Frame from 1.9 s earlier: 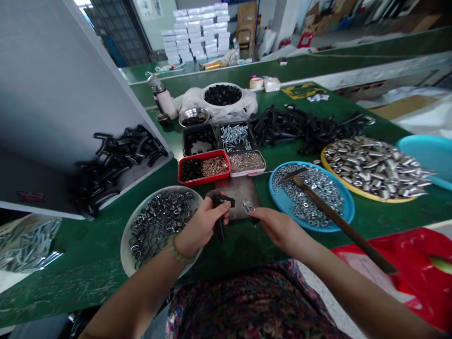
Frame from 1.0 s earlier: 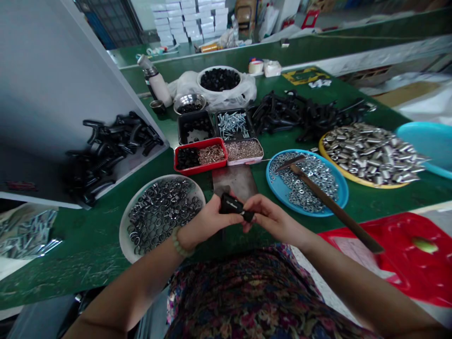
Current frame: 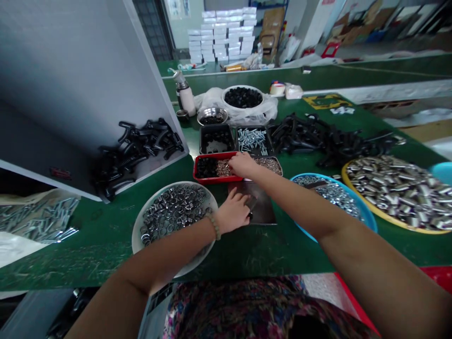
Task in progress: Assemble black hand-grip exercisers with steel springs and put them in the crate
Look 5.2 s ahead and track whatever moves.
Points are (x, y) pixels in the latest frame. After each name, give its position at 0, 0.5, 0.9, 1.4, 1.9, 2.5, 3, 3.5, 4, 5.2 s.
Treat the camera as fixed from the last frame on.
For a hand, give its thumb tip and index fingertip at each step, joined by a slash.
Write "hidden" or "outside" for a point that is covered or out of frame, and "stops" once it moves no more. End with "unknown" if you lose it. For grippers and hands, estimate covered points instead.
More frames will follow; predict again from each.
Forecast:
black curved grip handle: (246, 204) (248, 204) (248, 204) (248, 202) (247, 205) (251, 195) (250, 198) stops
black adjusting knob with bolt: (250, 216) (249, 213) (249, 214) (249, 213) (249, 213) (254, 187) (257, 196) (259, 199) (260, 201) (259, 204)
wooden-handled hammer: (316, 186) (316, 186) (316, 186) (330, 207) (276, 210) (360, 227) stops
steel spring: hidden hidden hidden hidden hidden hidden (398, 180) (422, 177) (280, 194) (257, 197)
left hand: (248, 215)/(253, 201) (247, 216)/(250, 196) (248, 215)/(247, 195) (248, 215)/(248, 197) (247, 215)/(246, 196) (250, 182)/(252, 180) (262, 196)/(248, 182) (262, 200)/(251, 187) (263, 199)/(249, 187) (265, 205)/(262, 192)
right hand: (232, 170)/(233, 170) (251, 184)/(246, 185) (253, 198)/(252, 199) (322, 205)/(326, 200) (275, 210)/(267, 198) (381, 195)/(380, 192) (392, 179)/(399, 176) (418, 175)/(425, 173) (287, 194)/(285, 190) (262, 198)/(259, 196)

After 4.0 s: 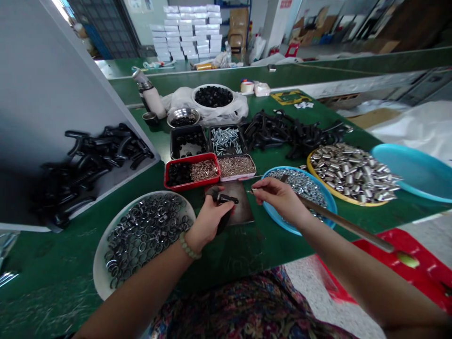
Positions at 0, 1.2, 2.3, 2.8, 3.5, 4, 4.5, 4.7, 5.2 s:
black curved grip handle: (225, 204) (224, 203) (225, 228) (222, 237) (219, 208) stops
black adjusting knob with bolt: (235, 201) (234, 205) hidden hidden (227, 218) stops
wooden-handled hammer: (328, 215) (328, 215) (328, 215) (328, 215) (328, 215) (328, 215) (328, 215) (318, 210) (280, 209)
steel spring: (251, 192) (230, 198) (227, 198) (228, 204) (231, 202) stops
black hooked grip handle: hidden hidden (255, 229) (254, 249) (220, 192) stops
left hand: (234, 200)/(222, 189) (237, 206)/(234, 193) (227, 202)/(229, 204) (229, 211)/(224, 218) (208, 187)/(207, 189) (202, 165)/(202, 167) (217, 196)/(219, 193) (218, 195)/(220, 192) (219, 211)/(222, 200)
right hand: (255, 193)/(254, 188) (233, 199)/(230, 198) (237, 189)/(241, 205) (228, 196)/(234, 213) (208, 164)/(208, 167) (235, 191)/(233, 193) (238, 200)/(235, 198) (266, 193)/(264, 183) (264, 202)/(258, 195)

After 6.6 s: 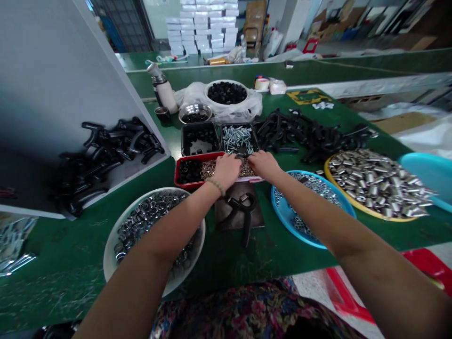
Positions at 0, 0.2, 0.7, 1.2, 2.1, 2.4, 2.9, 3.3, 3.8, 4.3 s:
wooden-handled hammer: hidden hidden (339, 227) (339, 227) (339, 227) (339, 227) (339, 227) (339, 227) (339, 227) (333, 219)
small metal punch: hidden hidden hidden hidden hidden (259, 195) (251, 206) (249, 206) (264, 195) (270, 180)
left hand: (241, 171)/(236, 172) (244, 163)/(242, 165) (246, 166)/(244, 166) (247, 162)/(246, 163) (237, 203)/(235, 204) (237, 209)/(235, 208) (236, 218)/(238, 210) stops
right hand: (250, 164)/(250, 165) (251, 163)/(248, 163) (252, 194)/(250, 193) (248, 194)/(247, 195) (257, 180)/(256, 181) (261, 193)/(261, 194) (255, 204)/(254, 204) (251, 207)/(251, 206) (264, 180)/(263, 185) (324, 206)/(325, 195)

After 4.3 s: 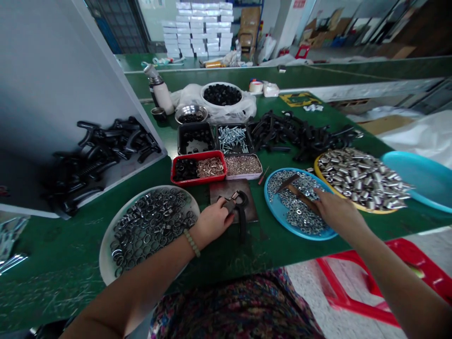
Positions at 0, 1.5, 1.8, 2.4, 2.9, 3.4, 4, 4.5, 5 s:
wooden-handled hammer: (321, 211) (282, 217) (278, 212) (289, 221) (288, 223) (278, 223) (301, 205) (321, 221) (321, 221)
steel spring: (235, 196) (235, 196) (235, 195) (235, 195) (235, 195) (236, 195) (234, 195) (234, 195) (245, 187)
black hooked grip handle: (243, 218) (243, 217) (243, 216) (243, 216) (243, 216) (243, 217) (244, 215) (242, 208) (258, 199)
left hand: (233, 215)/(233, 204) (227, 193)/(223, 186) (237, 162)/(235, 165) (237, 186)/(238, 188) (237, 203)/(233, 205) (227, 222)/(227, 207) (200, 178)/(198, 177) (196, 162)/(198, 164) (198, 161)/(200, 165)
right hand: (314, 200)/(315, 190) (268, 213)/(259, 206) (275, 209)/(268, 206) (282, 215)/(274, 214) (283, 217)/(274, 214) (271, 221)/(264, 211) (298, 212)/(296, 201) (241, 215)/(248, 215) (258, 206)/(258, 208)

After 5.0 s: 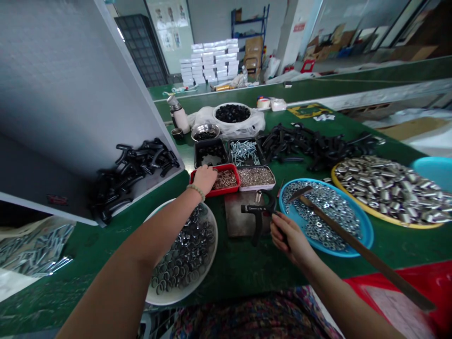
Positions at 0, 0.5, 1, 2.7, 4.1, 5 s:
black curved grip handle: (256, 216) (248, 204) (250, 208) hidden (98, 268) (98, 268)
steel spring: (258, 198) (255, 187) (253, 190) hidden (115, 247) (115, 247)
black hooked grip handle: (272, 210) (268, 204) (267, 203) hidden (114, 271) (114, 271)
black adjusting knob: hidden hidden hidden hidden (200, 177) (228, 220)
silver bolt: hidden hidden hidden hidden (204, 177) (233, 218)
right hand: (272, 216)/(272, 218) (265, 207)/(265, 211) (264, 208)/(262, 212) (239, 162)/(240, 159) (204, 178)/(205, 178) (234, 224)/(229, 222)

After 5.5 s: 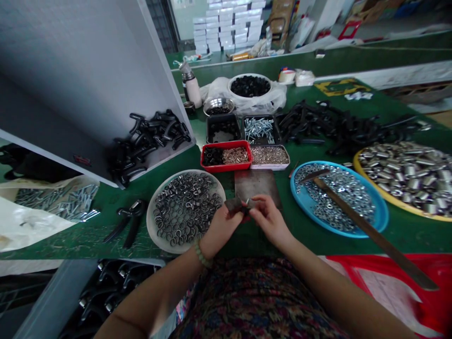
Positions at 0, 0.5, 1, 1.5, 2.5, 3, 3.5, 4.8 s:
black adjusting knob: (242, 207) (258, 215) (339, 209) (357, 210) (278, 202) (279, 195) (286, 193) (285, 216)
silver bolt: (248, 202) (253, 204) (334, 201) (353, 198) (267, 195) (270, 187) (278, 184) hidden
black curved grip handle: hidden hidden hidden hidden hidden hidden (158, 128) (266, 206)
left hand: (248, 215)/(248, 207) (226, 186)/(224, 186) (310, 194)/(310, 192) (315, 195)/(313, 198) (254, 186)/(267, 193) (203, 139)/(198, 132) (173, 127)/(166, 123) (283, 221)/(274, 196)
right hand: (249, 209)/(250, 205) (260, 219)/(253, 215) (340, 214)/(337, 203) (362, 216)/(358, 207) (281, 202)/(275, 197) (281, 198)/(277, 193) (290, 195)/(286, 189) (291, 216)/(284, 203)

